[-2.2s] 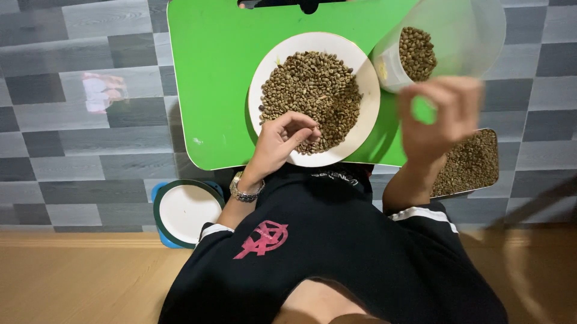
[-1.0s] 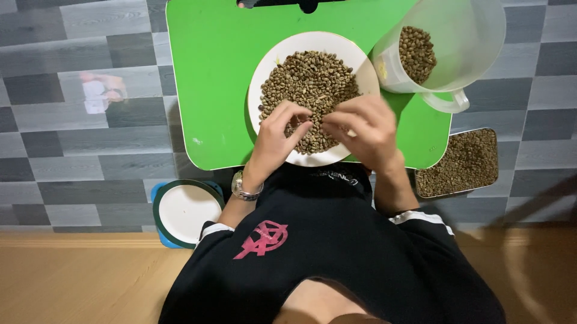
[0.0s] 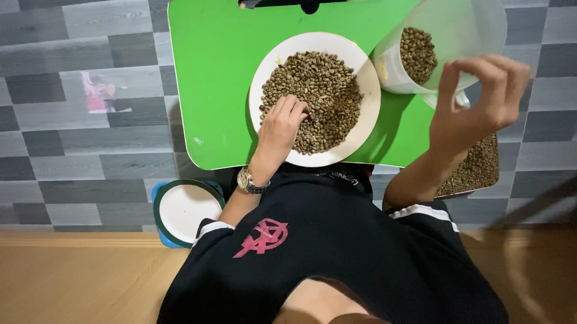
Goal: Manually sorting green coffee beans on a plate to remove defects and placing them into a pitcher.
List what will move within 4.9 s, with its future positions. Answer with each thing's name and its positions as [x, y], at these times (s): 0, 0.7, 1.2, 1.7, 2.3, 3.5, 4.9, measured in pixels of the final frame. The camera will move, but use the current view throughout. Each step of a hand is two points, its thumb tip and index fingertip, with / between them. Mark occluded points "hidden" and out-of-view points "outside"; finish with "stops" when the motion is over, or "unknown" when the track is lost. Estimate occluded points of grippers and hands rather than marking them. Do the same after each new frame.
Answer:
green coffee bean: hidden [307, 108] [306, 115] [305, 119] [310, 128] hidden hidden
left hand: [303, 114]/[304, 104] [306, 110]/[307, 110] [306, 116]/[308, 116] [306, 117]/[310, 119] [308, 126]/[310, 127] [308, 120]/[312, 117] [291, 119]/[287, 101]
right hand: [451, 53]/[460, 61] [315, 111]/[310, 103] [312, 114]/[310, 114] [311, 117]/[309, 117] [311, 123]/[313, 124] [376, 84]/[373, 91] [352, 101]/[350, 102]

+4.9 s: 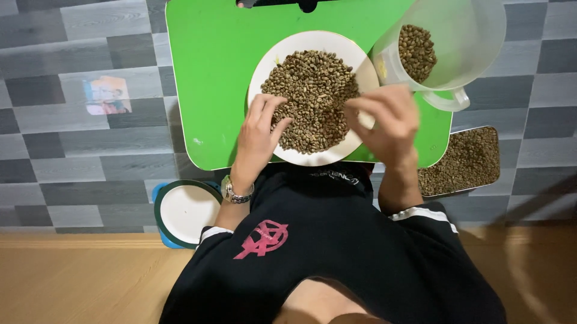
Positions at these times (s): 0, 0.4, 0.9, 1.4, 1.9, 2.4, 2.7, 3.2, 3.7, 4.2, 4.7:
green coffee bean: [346, 104] [438, 63] [465, 50] hidden hidden hidden hidden hidden hidden hidden hidden
green coffee bean: hidden hidden hidden hidden [307, 116] [300, 118] [301, 120] [309, 117] [472, 45] [475, 48] hidden
left hand: [290, 119]/[286, 101] [283, 117]/[284, 101] [287, 113]/[289, 106] [296, 111]/[298, 107] [308, 119]/[308, 117] [305, 120]/[308, 118] [304, 123]/[308, 119] [272, 138]/[271, 134] [261, 141]/[259, 137] [282, 127]/[281, 121] [313, 123]/[317, 117]
right hand: [351, 100]/[348, 101] [436, 60]/[442, 66] [462, 48]/[465, 56] [378, 85]/[373, 89] [311, 113]/[306, 108] [310, 117]/[302, 116] [308, 117]/[302, 117] [316, 115]/[314, 118] [472, 44]/[474, 44] [476, 48]/[479, 47] [329, 116]/[323, 111]

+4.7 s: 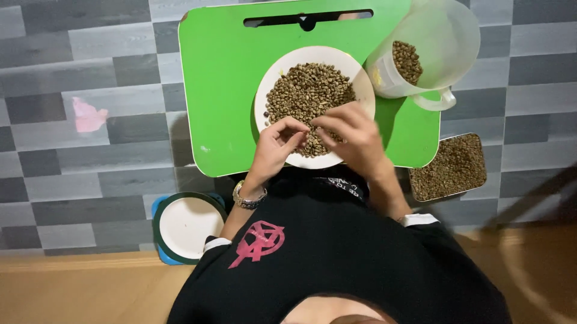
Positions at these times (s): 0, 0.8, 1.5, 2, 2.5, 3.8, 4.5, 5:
green coffee bean: hidden [329, 115] [441, 53] hidden hidden hidden hidden hidden
green coffee bean: hidden hidden hidden [299, 133] [317, 126] hidden hidden hidden
left hand: [306, 133]/[309, 127] [307, 133]/[310, 128] [301, 138]/[303, 136] [300, 135]/[301, 135] [306, 142]/[309, 127] [296, 132]/[294, 131] stops
right hand: [320, 125]/[315, 120] [334, 113]/[333, 114] [441, 47]/[442, 52] [306, 136]/[305, 127] [319, 123]/[320, 122] [385, 90]/[380, 93] [295, 128]/[295, 123] [300, 128]/[300, 128]

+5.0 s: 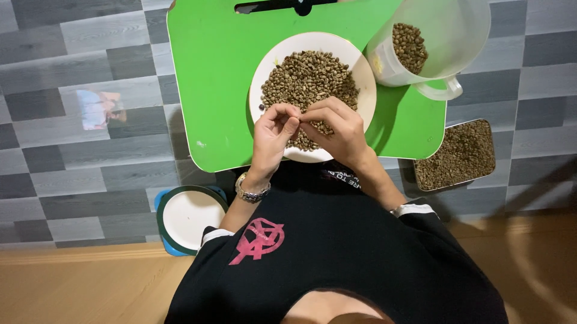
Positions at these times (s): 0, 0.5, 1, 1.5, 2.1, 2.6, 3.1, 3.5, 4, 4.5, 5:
green coffee bean: [300, 119] [333, 109] [439, 46] [447, 36] hidden hidden hidden hidden hidden hidden hidden
green coffee bean: hidden hidden hidden hidden hidden [299, 124] [302, 127] [313, 125] [443, 54] [472, 46] hidden
left hand: [299, 117]/[298, 117] [297, 118]/[296, 118] [298, 123]/[299, 119] [298, 124]/[299, 121] [300, 122]/[299, 123] [302, 123]/[302, 126] [304, 127]/[303, 125] [308, 130]/[304, 125] [301, 129]/[303, 124] [306, 129]/[306, 123] [309, 129]/[308, 122]
right hand: [303, 117]/[303, 118] [336, 101]/[337, 102] [435, 41]/[443, 53] [447, 31]/[450, 37] [323, 113]/[319, 106] [303, 123]/[301, 122] [308, 123]/[305, 127] [315, 120]/[315, 125] [449, 49]/[448, 51] [473, 42]/[476, 44] [362, 104]/[364, 108]

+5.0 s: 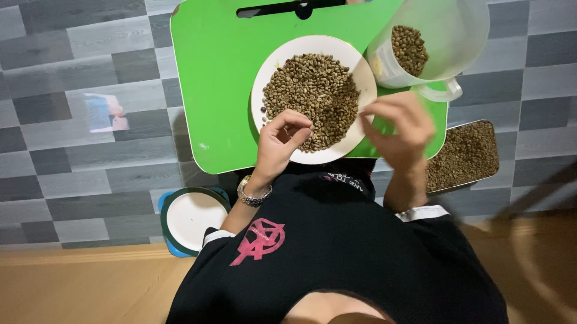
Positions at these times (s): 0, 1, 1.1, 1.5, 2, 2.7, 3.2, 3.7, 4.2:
green coffee bean: hidden [309, 134] [310, 133] [372, 100] [449, 46] hidden hidden hidden hidden
left hand: [310, 129]/[310, 122] [312, 133]/[313, 132] [311, 132]/[313, 131] [305, 127]/[303, 113] [296, 127]/[295, 112] [293, 125]/[290, 125] [294, 124]/[291, 125] [296, 122]/[295, 122] [299, 120]/[303, 115]
right hand: [363, 104]/[365, 108] [313, 131]/[313, 130] [313, 130]/[314, 130] [377, 92]/[374, 97] [451, 44]/[454, 45] [312, 130]/[311, 111] [310, 124]/[312, 119] [309, 118]/[305, 117] [386, 81]/[381, 82]

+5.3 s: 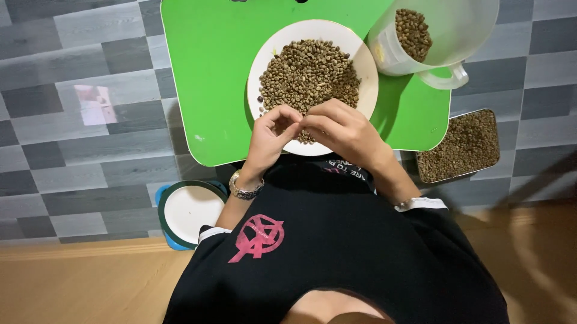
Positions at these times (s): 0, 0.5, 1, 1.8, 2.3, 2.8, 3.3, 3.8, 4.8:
green coffee bean: [302, 123] [318, 116] [439, 41] hidden hidden hidden hidden hidden hidden
green coffee bean: hidden hidden hidden [304, 116] [301, 121] [341, 95] [432, 42] hidden hidden
left hand: [303, 125]/[300, 125] [308, 128]/[305, 119] [298, 123]/[298, 113] [307, 119]/[301, 118] [306, 124]/[293, 120] [313, 128]/[307, 106] [305, 121]/[307, 115] [299, 123]/[307, 113] [302, 112]/[300, 111]
right hand: [309, 120]/[305, 121] [322, 114]/[322, 115] [437, 32]/[442, 43] [310, 118]/[308, 113] [306, 119]/[305, 120] [346, 96]/[344, 95] [432, 37]/[436, 46] [434, 42]/[434, 50] [315, 117]/[319, 113]

